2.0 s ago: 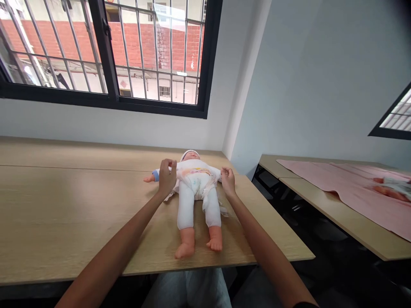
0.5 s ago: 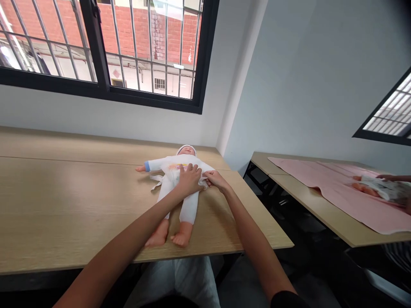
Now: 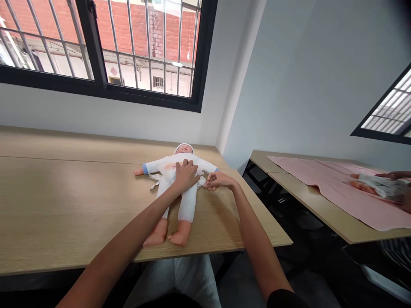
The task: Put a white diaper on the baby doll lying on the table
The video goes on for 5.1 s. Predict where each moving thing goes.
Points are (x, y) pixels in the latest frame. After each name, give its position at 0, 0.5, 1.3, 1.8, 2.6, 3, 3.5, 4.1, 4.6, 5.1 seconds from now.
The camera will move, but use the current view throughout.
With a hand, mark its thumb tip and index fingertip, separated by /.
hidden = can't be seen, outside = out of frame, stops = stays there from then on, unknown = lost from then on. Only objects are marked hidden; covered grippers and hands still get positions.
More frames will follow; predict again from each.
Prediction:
left hand: (198, 175)/(195, 175) (197, 174)/(195, 175) (198, 174)/(195, 174) (203, 168)/(197, 171) (210, 189)/(203, 182) (211, 191)/(202, 185) (209, 189)/(201, 181) (205, 187)/(201, 181) (207, 192)/(206, 188) (208, 188)/(204, 178)
right hand: (204, 186)/(209, 182) (199, 187)/(201, 178) (205, 172)/(203, 168) (205, 171)/(205, 168) (197, 167)/(199, 163) (190, 166)/(193, 163) (193, 170)/(189, 165) (196, 168)/(194, 168) (195, 165)/(193, 165) (191, 164)/(190, 158)

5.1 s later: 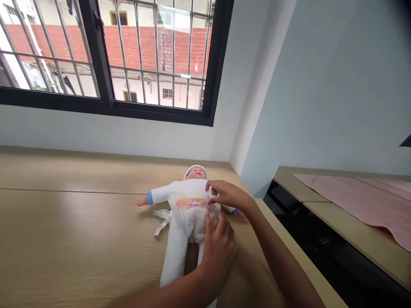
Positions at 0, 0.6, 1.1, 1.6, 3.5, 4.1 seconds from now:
white diaper with colorful print: (193, 215) (195, 211) (194, 216) (193, 217) (197, 223) (198, 220)
left hand: (236, 240)/(229, 223) (228, 241)/(217, 208) (163, 233)/(166, 223) (154, 221)/(155, 216) (191, 209)/(188, 202) (189, 207)/(188, 203)
right hand: (210, 202)/(209, 193) (234, 207)/(232, 197) (196, 229)/(192, 201) (200, 229)/(193, 202) (188, 230)/(177, 208) (201, 205)/(194, 194)

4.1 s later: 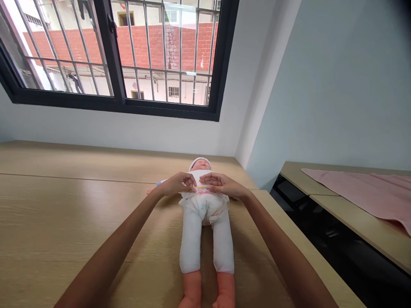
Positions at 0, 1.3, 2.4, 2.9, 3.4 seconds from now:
left hand: (197, 192)/(195, 188) (200, 190)/(200, 193) (203, 190)/(200, 192) (205, 190)/(201, 191) (201, 189)/(200, 192)
right hand: (208, 189)/(201, 181) (211, 191)/(207, 192) (207, 191)/(207, 189) stops

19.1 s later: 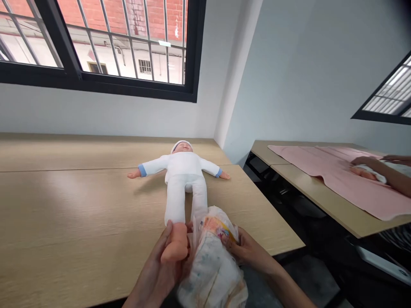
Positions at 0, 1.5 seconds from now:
baby doll in white outfit: (185, 178) (180, 167)
white diaper with colorful print: (213, 261) (204, 226)
left hand: (176, 223)/(194, 224) (168, 166)/(197, 174)
right hand: (221, 236)/(216, 241) (211, 249)/(203, 229)

